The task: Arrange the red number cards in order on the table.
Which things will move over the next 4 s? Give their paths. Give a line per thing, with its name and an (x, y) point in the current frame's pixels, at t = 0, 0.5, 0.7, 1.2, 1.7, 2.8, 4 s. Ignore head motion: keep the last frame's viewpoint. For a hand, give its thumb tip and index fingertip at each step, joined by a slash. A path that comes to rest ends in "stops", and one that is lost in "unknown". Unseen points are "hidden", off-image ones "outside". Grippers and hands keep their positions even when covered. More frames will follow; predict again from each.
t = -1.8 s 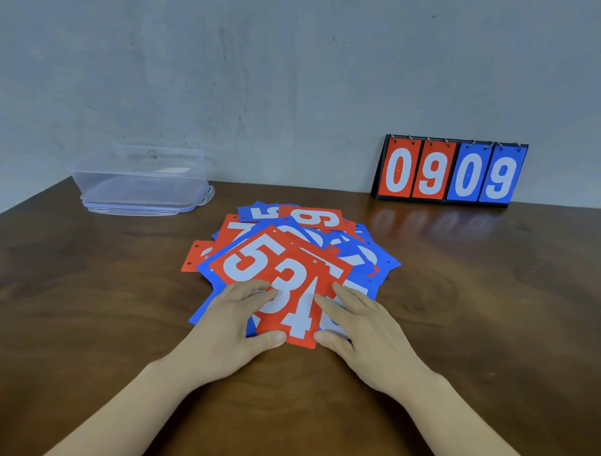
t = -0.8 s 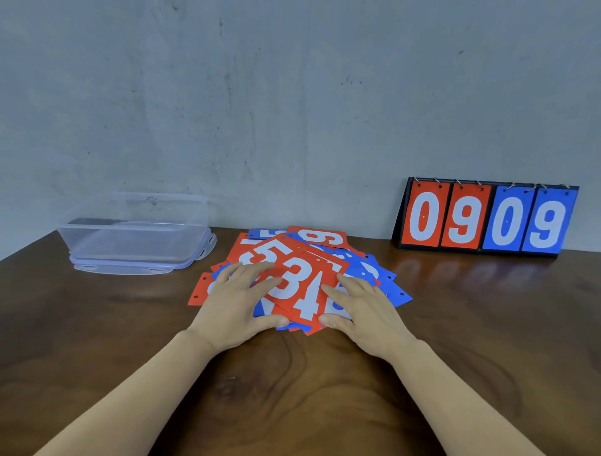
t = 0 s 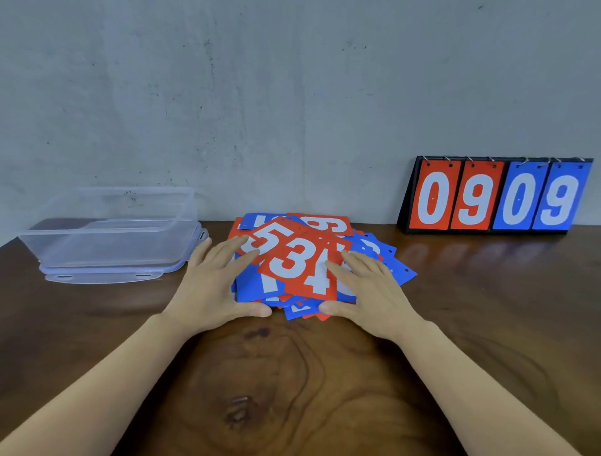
red number 3 card: (293, 258) (302, 255) (303, 256) (322, 292) (324, 284) (308, 319) outside
red number 4 card: (319, 273) (331, 265) (330, 271) (358, 292) (350, 286) (341, 345) outside
red number 5 card: (266, 239) (272, 239) (277, 239) (258, 269) (258, 268) (226, 302) (226, 302)
blue number 1 card: (263, 282) (266, 280) (276, 291) stops
left hand: (272, 308)/(256, 253) (276, 313)/(257, 251) (299, 281)/(270, 234) (299, 323)/(262, 267) (316, 316)/(286, 266) (290, 323)/(275, 313) outside/(146, 445)
right hand: (319, 306)/(325, 258) (335, 300)/(342, 255) (302, 288)/(313, 243) (340, 308)/(337, 277) (315, 291)/(361, 247) (338, 306)/(328, 319) outside

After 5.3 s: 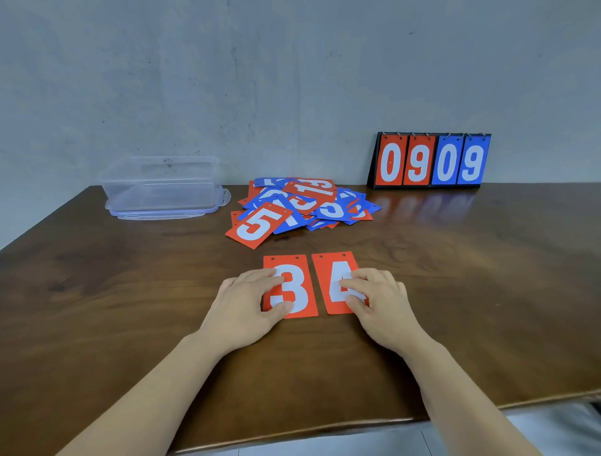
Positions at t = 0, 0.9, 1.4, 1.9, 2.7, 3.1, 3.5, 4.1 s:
red number 5 card: (258, 225) (262, 223) (248, 227) (235, 213) (249, 217) (297, 269) (336, 284) (362, 295)
blue number 1 card: (290, 221) (290, 221) (291, 216) (294, 210) (272, 243) (235, 280) (153, 363) (136, 366)
left hand: (293, 298)/(286, 270) (263, 222)/(246, 211) (250, 224)/(223, 210) (230, 204)/(228, 209) (270, 233)/(259, 229) (221, 271)/(217, 277) (126, 367)/(105, 339) (146, 385)/(144, 356)
right hand: (349, 291)/(337, 277) (333, 230)/(331, 217) (297, 219)/(297, 205) (304, 207)/(313, 193) (289, 232)/(286, 233) (308, 258)/(311, 274) (350, 275)/(355, 288) (379, 286)/(379, 299)

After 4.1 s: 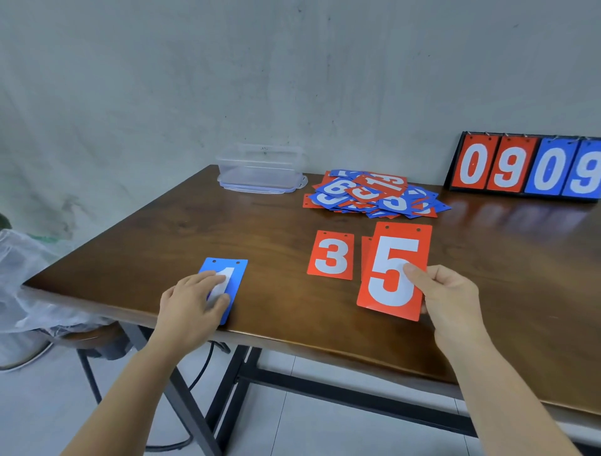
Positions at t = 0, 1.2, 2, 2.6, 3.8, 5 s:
red number 4 card: (367, 260) (386, 263) (389, 252) stops
red number 5 card: (394, 270) (466, 274) (437, 261) (440, 265) stops
red number 1 card: (380, 183) (380, 183) (380, 183) (380, 183) (403, 203) (375, 190)
red number 5 card: (362, 193) (362, 193) (362, 193) (362, 193) (361, 201) (388, 175)
left hand: (223, 291)/(225, 275) (386, 269)/(380, 247) (392, 258)/(384, 237) (381, 213)/(366, 196) (366, 209)/(349, 189) (363, 183)/(365, 185)
right hand: (407, 260)/(406, 272) (472, 270)/(485, 278) (434, 257)/(437, 245) (430, 228)/(437, 218) (400, 210)/(415, 190) (386, 176)/(387, 185)

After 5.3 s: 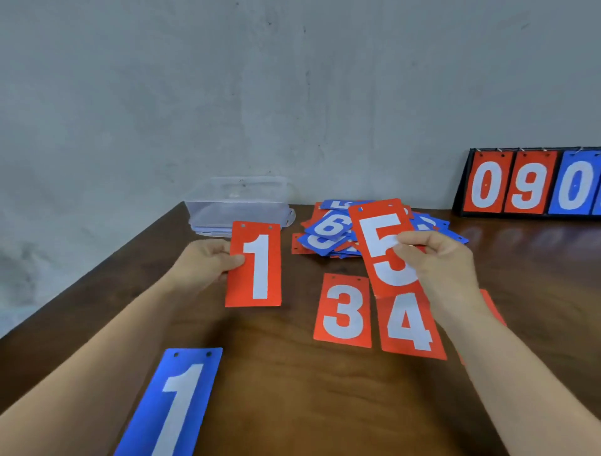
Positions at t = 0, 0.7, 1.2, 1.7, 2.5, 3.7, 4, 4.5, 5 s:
red number 1 card: (254, 264) (240, 302) (235, 301) stops
red number 5 card: (388, 248) (428, 303) (488, 303) (511, 308) (472, 327) (467, 327) stops
blue number 6 card: (332, 225) (332, 225) (332, 225) (332, 225) (332, 225) (333, 224) (332, 239) (338, 244) (337, 220)
blue number 5 card: (403, 242) (403, 242) (403, 242) (403, 242) (403, 242) (402, 239) (416, 247) (425, 249) (428, 217)
left hand: (241, 261)/(245, 262) (228, 293)/(233, 272) (241, 297)/(237, 280) (402, 304)/(391, 275) (424, 316)/(405, 284) (358, 245)/(340, 220) (361, 264)/(337, 247) (348, 248)/(322, 226) (334, 215)/(335, 216)
right hand: (393, 241)/(396, 234) (439, 296)/(443, 292) (501, 297)/(503, 290) (524, 311)/(530, 293) (468, 327)/(461, 307) (390, 249)/(404, 228) (397, 264)/(408, 250) (414, 256)/(453, 233) (449, 209)/(452, 215)

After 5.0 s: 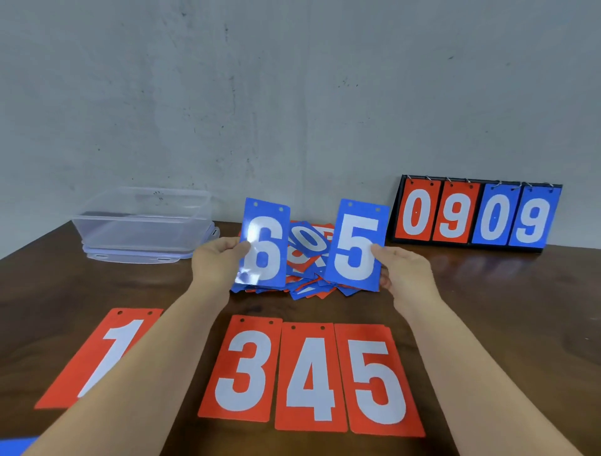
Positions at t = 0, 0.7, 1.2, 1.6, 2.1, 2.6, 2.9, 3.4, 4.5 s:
blue number 6 card: (263, 244) (373, 340) outside outside outside stops
blue number 5 card: (357, 245) (336, 341) outside outside outside stops
blue number 0 card: (308, 238) (308, 238) (308, 238) (308, 238) (308, 238) (308, 238) (308, 238) (315, 255) (295, 264)
blue number 7 card: hidden (342, 259) (342, 259) (342, 259) (342, 259) (342, 259) (342, 259) (369, 273) (392, 283)
left hand: (248, 244)/(249, 246) (315, 337)/(313, 350) outside/(370, 450) outside outside (352, 344)/(334, 294) (323, 283)/(307, 247) (323, 285)/(320, 264) (314, 278)/(279, 263)
right hand: (371, 244)/(374, 250) (373, 343)/(377, 367) outside outside outside (372, 341)/(379, 303) (350, 284)/(357, 263) (365, 292)/(369, 271) (379, 292)/(397, 266)

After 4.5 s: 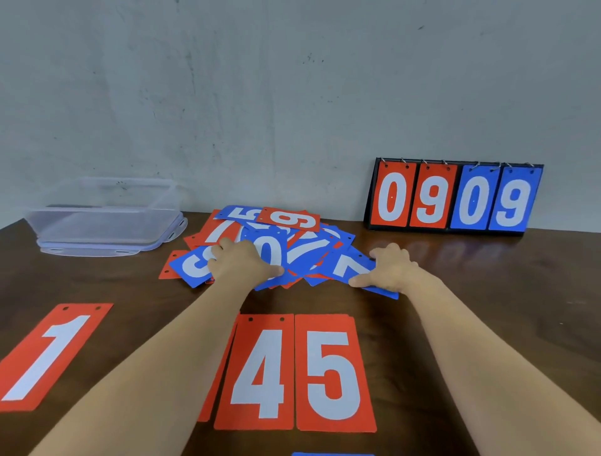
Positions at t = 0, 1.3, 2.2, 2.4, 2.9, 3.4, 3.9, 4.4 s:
blue number 0 card: (266, 254) (313, 318) (267, 391) (216, 392) outside outside outside outside
blue number 7 card: (360, 271) outside hidden hidden hidden hidden hidden hidden
left hand: (281, 267)/(246, 252) (296, 342)/(291, 356) outside outside outside outside outside outside
right hand: (348, 281)/(370, 253) (594, 451)/outside outside outside outside outside outside outside

